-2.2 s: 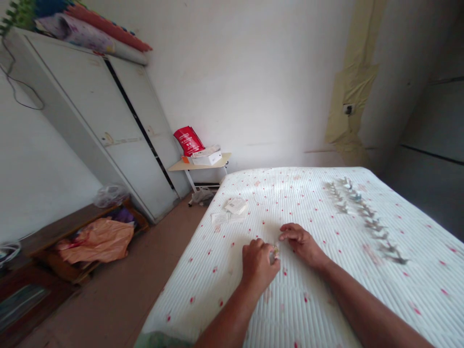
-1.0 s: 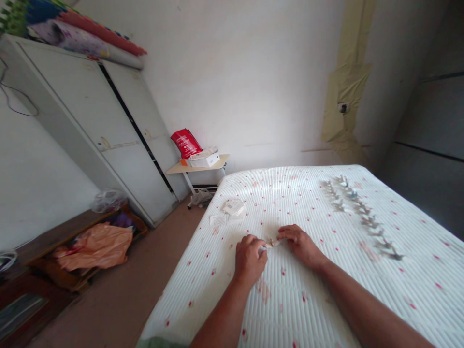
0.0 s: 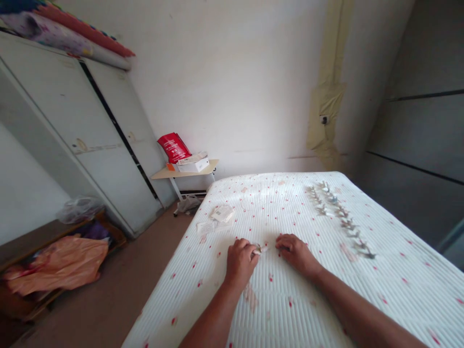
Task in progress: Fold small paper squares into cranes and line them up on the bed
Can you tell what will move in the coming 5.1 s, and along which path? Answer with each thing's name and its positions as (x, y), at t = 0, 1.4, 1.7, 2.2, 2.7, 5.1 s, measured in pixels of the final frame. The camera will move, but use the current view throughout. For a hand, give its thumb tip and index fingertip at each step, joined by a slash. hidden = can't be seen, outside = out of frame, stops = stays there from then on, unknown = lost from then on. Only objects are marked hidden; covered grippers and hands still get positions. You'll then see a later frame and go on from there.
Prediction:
folded paper crane: (260, 249) (320, 221) (324, 218) stops
left hand: (256, 256)/(258, 252) (318, 225)/(320, 225) (321, 223)/(322, 223) (323, 223)/(324, 223) (323, 223)/(324, 222) (241, 235)/(245, 237)
right hand: (285, 250)/(277, 252) (390, 222)/(380, 220) (387, 223)/(377, 220) (384, 224)/(374, 221) (382, 224)/(373, 222) (239, 230)/(233, 230)

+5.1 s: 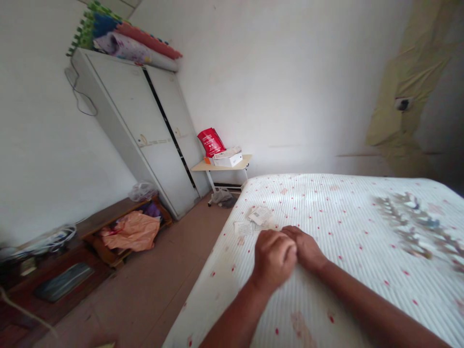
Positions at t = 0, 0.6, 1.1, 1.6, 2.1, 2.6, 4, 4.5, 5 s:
small printed paper square: hidden (261, 235) (258, 245) (259, 247) (262, 246) (259, 215) (318, 270) (313, 271) (309, 270)
left hand: (291, 252)/(294, 254) (262, 244)/(261, 240) (254, 261)/(259, 261) (261, 261)/(264, 255) (255, 249)/(258, 252) (252, 215)/(253, 217) (307, 276)/(308, 285) (302, 284)/(308, 289) (295, 284)/(301, 284)
right hand: (282, 240)/(274, 238) (274, 241)/(269, 235) (280, 238)/(273, 231) (294, 248)/(287, 250) (311, 263)/(303, 265) (311, 263)/(304, 267) (339, 287)/(322, 269) (330, 280)/(328, 288) (322, 265)/(323, 272)

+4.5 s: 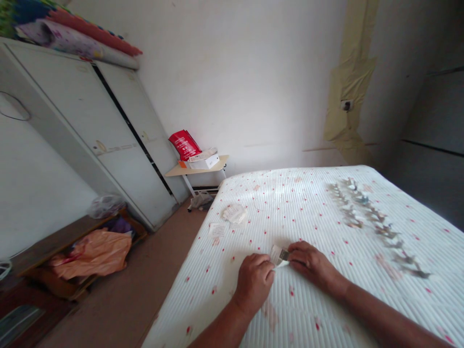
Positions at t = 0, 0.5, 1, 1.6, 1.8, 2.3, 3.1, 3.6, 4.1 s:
left hand: (270, 269)/(275, 273) (264, 271)/(270, 270) (264, 272)/(269, 260) (268, 273)/(275, 255) (268, 274)/(275, 256) (267, 273)/(274, 256) (268, 273)/(274, 261) stops
right hand: (291, 261)/(291, 268) (287, 249)/(289, 255) (285, 246)/(285, 249) (285, 245)/(286, 249) (286, 246)/(286, 250) (286, 245)/(286, 248) (288, 245)/(288, 245) (279, 252)/(285, 245) (291, 251)/(289, 244)

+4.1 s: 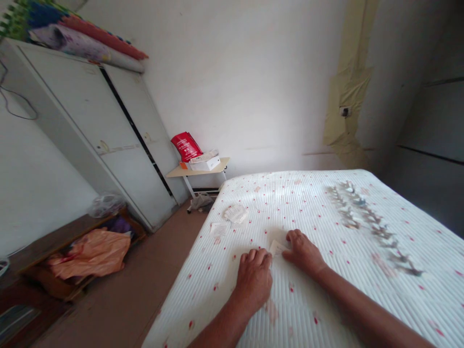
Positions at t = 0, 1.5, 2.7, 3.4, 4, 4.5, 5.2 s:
left hand: (269, 270)/(274, 260) (267, 254)/(268, 253) (263, 256)/(266, 253) (263, 258)/(268, 253) (264, 258)/(270, 256) (264, 258)/(271, 257) (269, 260)/(278, 261)
right hand: (290, 251)/(289, 244) (288, 259)/(282, 262) (289, 260)/(284, 262) (291, 261)/(281, 254) (291, 259)/(281, 246) (294, 259)/(280, 249) (290, 261)/(285, 263)

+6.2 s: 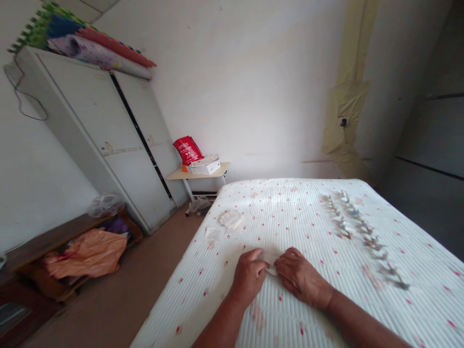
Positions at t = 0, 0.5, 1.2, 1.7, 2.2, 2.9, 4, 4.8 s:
left hand: (259, 270)/(270, 268) (259, 273)/(263, 280) (257, 268)/(259, 271) (257, 269)/(259, 268) (258, 271)/(263, 264) (268, 272)/(268, 277) (267, 272)/(269, 277) (262, 268)/(267, 271)
right hand: (281, 275)/(279, 280) (280, 278)/(277, 280) (277, 255)/(279, 261) (277, 255)/(278, 260) (277, 256)/(277, 259) (283, 257)/(282, 258) (289, 260)/(283, 254) (279, 262)/(271, 264)

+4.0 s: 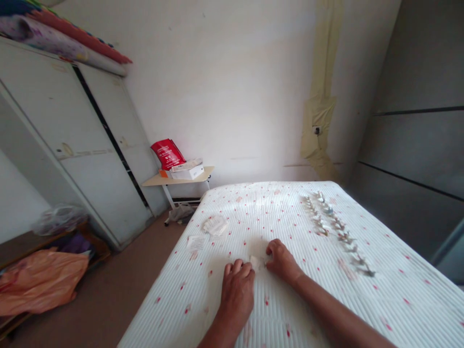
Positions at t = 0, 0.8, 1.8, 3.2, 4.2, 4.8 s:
left hand: (253, 277)/(256, 282) (249, 273)/(253, 276) (247, 269)/(248, 269) (247, 270)/(247, 273) (240, 278)/(246, 273) (244, 277)/(247, 267)
right hand: (275, 262)/(269, 257) (265, 265)/(258, 268) (265, 265)/(258, 267) (265, 266)/(258, 267) (271, 266)/(262, 264) (277, 247)/(273, 233)

